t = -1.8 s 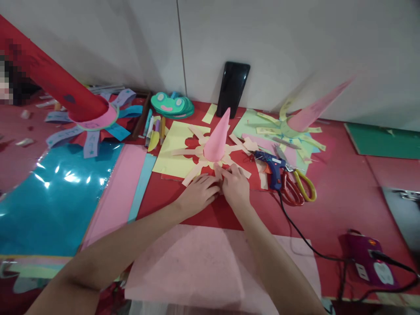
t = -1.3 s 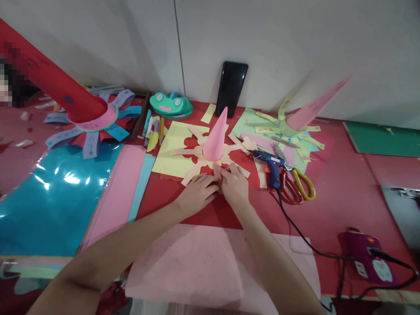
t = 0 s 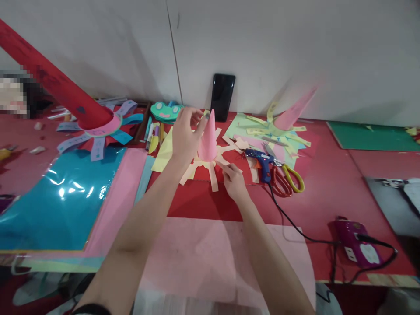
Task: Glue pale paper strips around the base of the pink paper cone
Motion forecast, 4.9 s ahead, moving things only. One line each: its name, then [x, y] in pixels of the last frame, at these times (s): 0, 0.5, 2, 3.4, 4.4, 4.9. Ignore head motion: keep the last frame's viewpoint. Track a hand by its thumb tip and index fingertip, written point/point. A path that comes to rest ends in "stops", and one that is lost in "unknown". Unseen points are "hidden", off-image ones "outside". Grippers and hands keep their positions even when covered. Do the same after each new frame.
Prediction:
left hand: [207, 116]/[203, 118] [217, 117]/[211, 119] [211, 119]/[210, 107] [210, 132]/[213, 123] stops
right hand: [225, 171]/[216, 162] [226, 169]/[218, 163] [231, 169]/[224, 165] [231, 169]/[224, 165] [261, 164]/[265, 166] [271, 160]/[269, 165]

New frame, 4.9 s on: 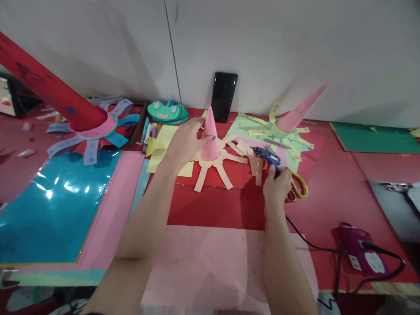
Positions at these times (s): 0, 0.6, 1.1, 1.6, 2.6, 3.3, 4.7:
blue hot glue gun: [270, 157] [269, 158] [268, 159] [274, 156] [253, 159] [246, 160] [251, 159]
left hand: [212, 136]/[212, 127] [214, 138]/[217, 127] [231, 135]/[233, 132] [250, 186]/[254, 176] [201, 176]/[207, 171] [203, 176]/[208, 173] [210, 186]/[215, 173]
right hand: [274, 164]/[272, 168] [273, 165]/[272, 168] [271, 165]/[271, 168] [280, 164]/[277, 166] [242, 166]/[257, 167] [237, 168]/[253, 168] [245, 168]/[258, 166]

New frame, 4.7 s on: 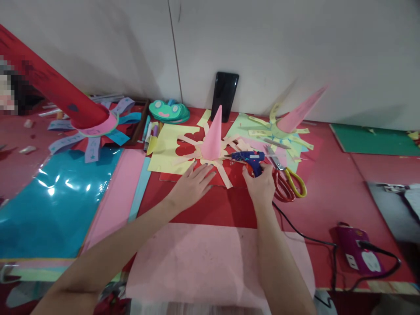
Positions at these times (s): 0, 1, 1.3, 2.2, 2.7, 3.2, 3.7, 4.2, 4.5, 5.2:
blue hot glue gun: [251, 158] [249, 156] [251, 155] [255, 156] [258, 155] [256, 156] [254, 156] [247, 158] [245, 157] [241, 157]
left hand: [210, 184]/[215, 172] [223, 192]/[225, 173] [217, 180]/[219, 167] [212, 176]/[209, 162] [212, 177]/[209, 163] [218, 185]/[222, 170] [217, 187]/[222, 174] stops
right hand: [245, 168]/[258, 165] [246, 164]/[256, 161] [248, 164]/[258, 162] [251, 164]/[260, 163] [252, 163]/[262, 162] [252, 163]/[261, 162] [250, 165]/[259, 162] [242, 166]/[253, 163] [243, 166]/[252, 161] [243, 166]/[248, 160]

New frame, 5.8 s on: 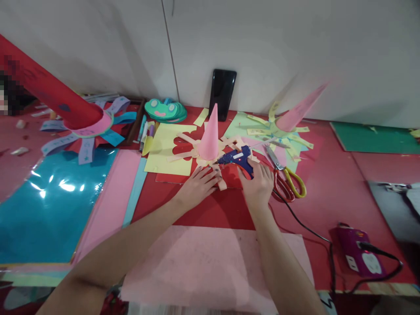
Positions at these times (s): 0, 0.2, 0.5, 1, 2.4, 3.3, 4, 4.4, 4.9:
blue hot glue gun: [240, 157] [241, 157] [242, 157] [242, 158] [282, 155] [280, 159] stops
right hand: [241, 167]/[246, 160] [243, 167]/[249, 160] [243, 167]/[250, 160] [242, 167]/[249, 161] [275, 162]/[284, 162] [279, 162]/[284, 164] [232, 166]/[231, 166] [225, 168]/[225, 167] [220, 172]/[223, 168]

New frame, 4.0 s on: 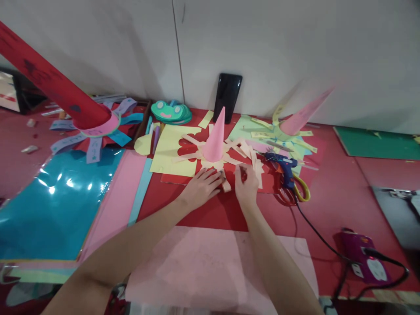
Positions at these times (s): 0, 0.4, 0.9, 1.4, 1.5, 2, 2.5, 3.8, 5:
left hand: [219, 188]/[223, 179] [219, 187]/[224, 176] [219, 188]/[223, 177] [219, 185]/[222, 172] [219, 182]/[220, 169] [216, 179]/[217, 172] [226, 198]/[230, 187] [224, 192]/[221, 171] [219, 183]/[215, 169]
right hand: [238, 168]/[236, 167] [230, 170]/[230, 169] [225, 173]/[228, 169] [225, 174]/[228, 171] [226, 173]/[230, 171] [226, 170]/[228, 172] [231, 168]/[231, 170] [227, 171]/[222, 165] [222, 172]/[218, 165]

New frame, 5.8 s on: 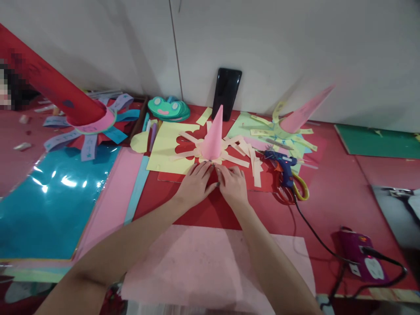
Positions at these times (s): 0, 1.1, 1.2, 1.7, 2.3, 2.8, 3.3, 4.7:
left hand: [216, 181]/[212, 167] [216, 181]/[213, 168] [215, 181]/[213, 168] [213, 178]/[213, 167] [221, 192]/[223, 176] stops
right hand: [220, 173]/[214, 165] [221, 173]/[217, 164] [222, 173]/[216, 164] [237, 168]/[232, 161] [237, 169]/[233, 163] [237, 169]/[233, 163] [229, 171]/[221, 162] [232, 173]/[221, 163]

